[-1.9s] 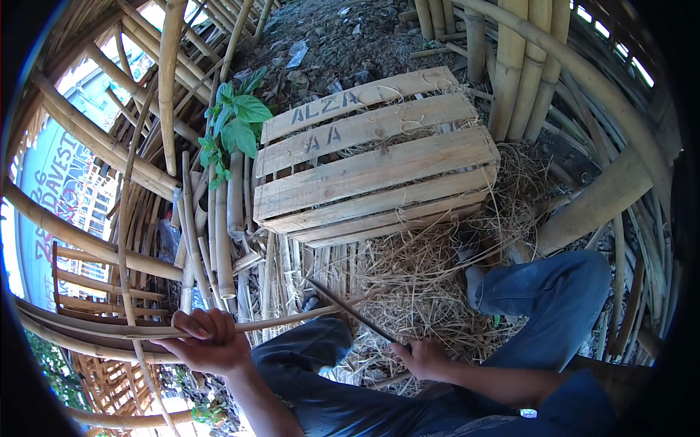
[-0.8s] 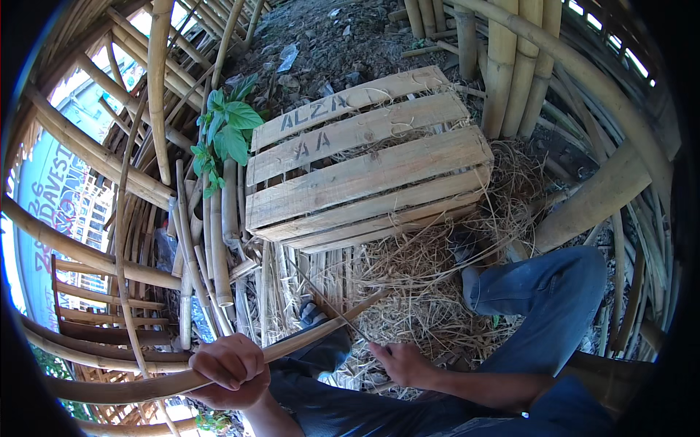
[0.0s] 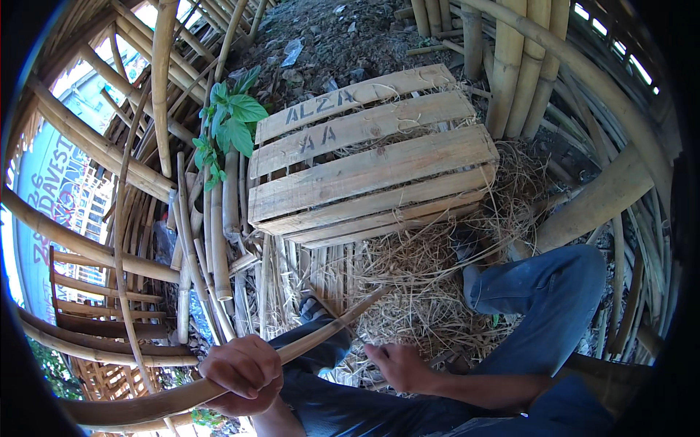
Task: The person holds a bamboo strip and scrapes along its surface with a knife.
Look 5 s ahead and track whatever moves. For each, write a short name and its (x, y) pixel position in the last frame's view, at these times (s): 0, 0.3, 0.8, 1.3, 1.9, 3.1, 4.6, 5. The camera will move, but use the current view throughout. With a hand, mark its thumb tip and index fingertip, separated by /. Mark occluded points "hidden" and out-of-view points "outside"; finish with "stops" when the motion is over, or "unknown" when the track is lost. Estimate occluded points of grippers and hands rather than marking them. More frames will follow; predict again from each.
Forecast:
long bamboo strip: (284, 354) (286, 355) (288, 355) (300, 362) (309, 367) (313, 366) (301, 360) (293, 357)
long dark-bladed knife: (326, 307) (339, 303) (318, 304) (327, 305) (314, 307) (342, 304) (327, 304) (330, 303)
left hand: (191, 397)/(249, 393) (194, 398)/(251, 392) (197, 402)/(252, 395) (231, 417)/(269, 410) (228, 429)/(276, 422) (234, 431)/(282, 423) (232, 412)/(267, 409) (212, 403)/(256, 403)

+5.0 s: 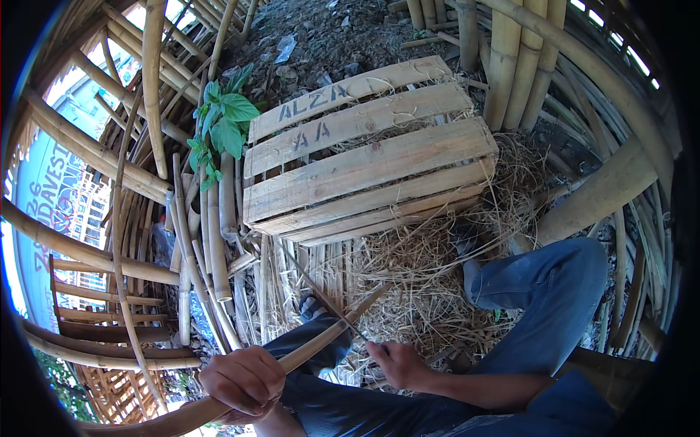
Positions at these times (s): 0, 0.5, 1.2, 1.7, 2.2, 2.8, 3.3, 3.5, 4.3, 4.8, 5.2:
long bamboo strip: (289, 364) (287, 363) (290, 366) (288, 364) (285, 363) (278, 359) (289, 365) (289, 365) (282, 362) (280, 361) (272, 358)
long dark-bladed knife: (328, 303) (328, 302) (326, 305) (342, 298) (362, 299) (327, 301) (347, 299) (330, 307) (337, 299) (328, 306) (319, 303)
left hand: (209, 411)/(254, 409) (212, 411)/(254, 410) (222, 414)/(258, 411) (198, 407)/(251, 407) (198, 406)/(246, 406) (195, 398)/(239, 400) (200, 411)/(253, 412) (198, 411)/(253, 413) (194, 402)/(243, 403) (194, 397)/(240, 401) (186, 388)/(234, 394)
right hand: (369, 345)/(384, 367) (369, 343)/(386, 360) (372, 341)/(390, 359) (373, 337)/(392, 356) (379, 334)/(397, 358) (371, 342)/(389, 364) (376, 337)/(395, 360) (373, 340)/(394, 358) (374, 338)/(392, 360) (370, 341)/(389, 359) (370, 342)/(388, 358)

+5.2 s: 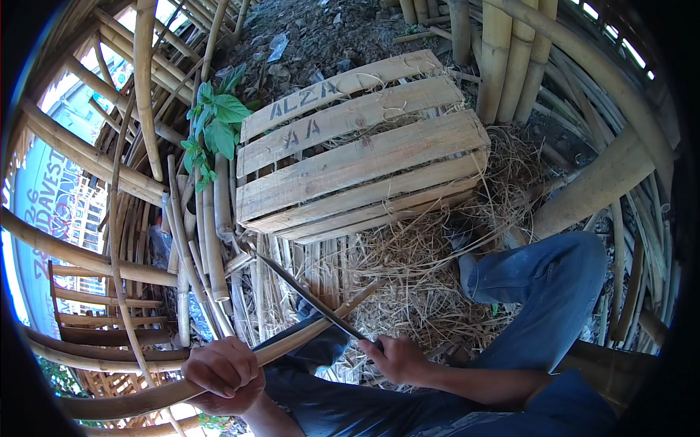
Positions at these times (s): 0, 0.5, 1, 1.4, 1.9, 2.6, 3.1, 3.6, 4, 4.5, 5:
long bamboo strip: (264, 356) (261, 353) (260, 354) (258, 355) (253, 351) (257, 351) (275, 361) (267, 355) (263, 354) (255, 352) (250, 344)
long dark-bladed knife: (314, 300) (338, 295) (327, 302) (326, 302) (319, 305) (340, 298) (343, 294) (332, 300) (326, 299) (341, 299) (357, 291)
left hand: (179, 386)/(228, 392) (171, 383)/(221, 387) (169, 382)/(220, 386) (169, 383)/(220, 384) (162, 371)/(210, 375) (165, 377)/(220, 381) (164, 391)/(240, 407) (173, 388)/(229, 396) (166, 379)/(222, 390) (165, 371)/(216, 379) (160, 362)/(205, 369)
right hand: (365, 338)/(384, 354) (369, 334)/(389, 354) (367, 340)/(387, 354) (368, 339)/(389, 352) (366, 340)/(386, 353) (375, 328)/(395, 350) (374, 326)/(393, 348) (375, 331)/(394, 352) (372, 333)/(389, 350) (374, 330)/(390, 349) (381, 322)/(397, 346)

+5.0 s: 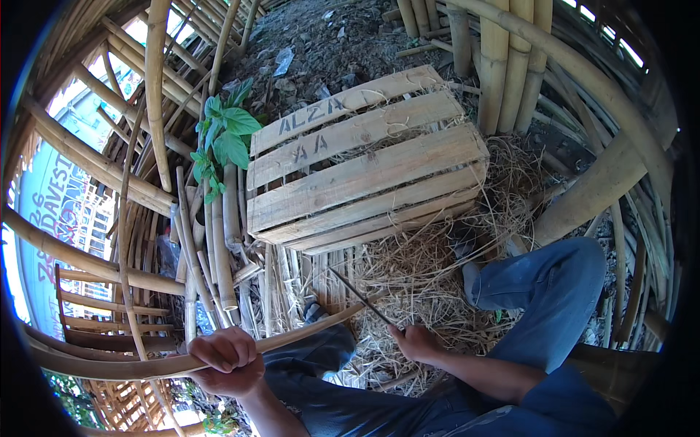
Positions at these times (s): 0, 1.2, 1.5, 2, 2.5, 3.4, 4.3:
long bamboo strip: (262, 345) (257, 341) (258, 342) (249, 335) (245, 335) (246, 353) (290, 392)
long dark-bladed knife: (363, 299) (382, 302) (356, 313) (399, 305) (397, 300) (358, 280) (301, 344)
left hand: (174, 361)/(218, 368) (171, 349)/(212, 359) (171, 349)/(213, 360) (163, 338)/(203, 349) (161, 336)/(200, 350) (157, 348)/(206, 379) outside/(256, 436)
right hand: (387, 329)/(402, 352) (398, 329)/(416, 348) (394, 339)/(410, 350) (409, 323)/(424, 341) (412, 322)/(426, 336) (392, 334)/(410, 330) (356, 362)/(387, 365)

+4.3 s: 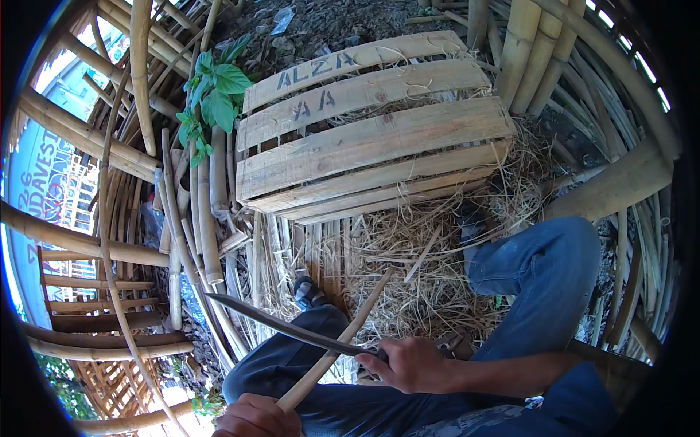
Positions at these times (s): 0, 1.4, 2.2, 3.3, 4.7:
long bamboo strip: (293, 398) (293, 393) (290, 392) (282, 388) (290, 388)
long dark-bladed knife: (297, 332) (312, 314) (316, 307) (317, 298) (316, 306)
left hand: outside outside outside outside/(237, 431) outside
right hand: (362, 354)/(391, 355) (367, 340)/(392, 348) (366, 339)/(389, 352) (368, 335)/(389, 347) (370, 334)/(392, 346)

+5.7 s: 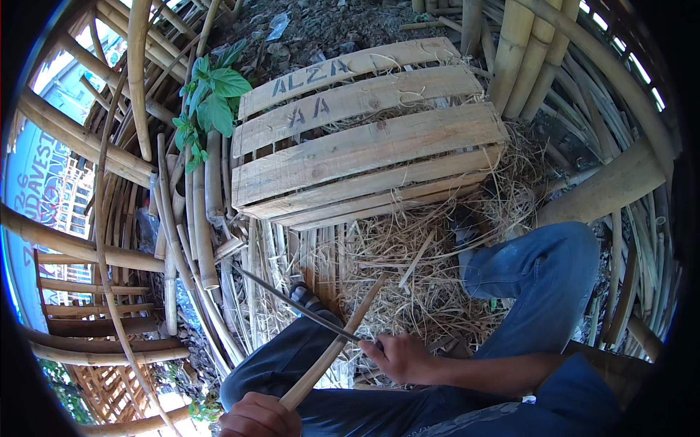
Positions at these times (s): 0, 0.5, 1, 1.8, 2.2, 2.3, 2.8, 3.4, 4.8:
long bamboo strip: (295, 395) (291, 396) (289, 394) (285, 392) (295, 400) (296, 400) (295, 399) (285, 393) (270, 388)
long dark-bladed knife: (310, 312) (310, 308) (316, 307) (315, 304) (310, 313) (322, 300) (307, 313) (297, 315) (316, 305)
left hand: outside outside outside outside/(251, 434) outside outside outside outside/(250, 436) outside/(227, 429)

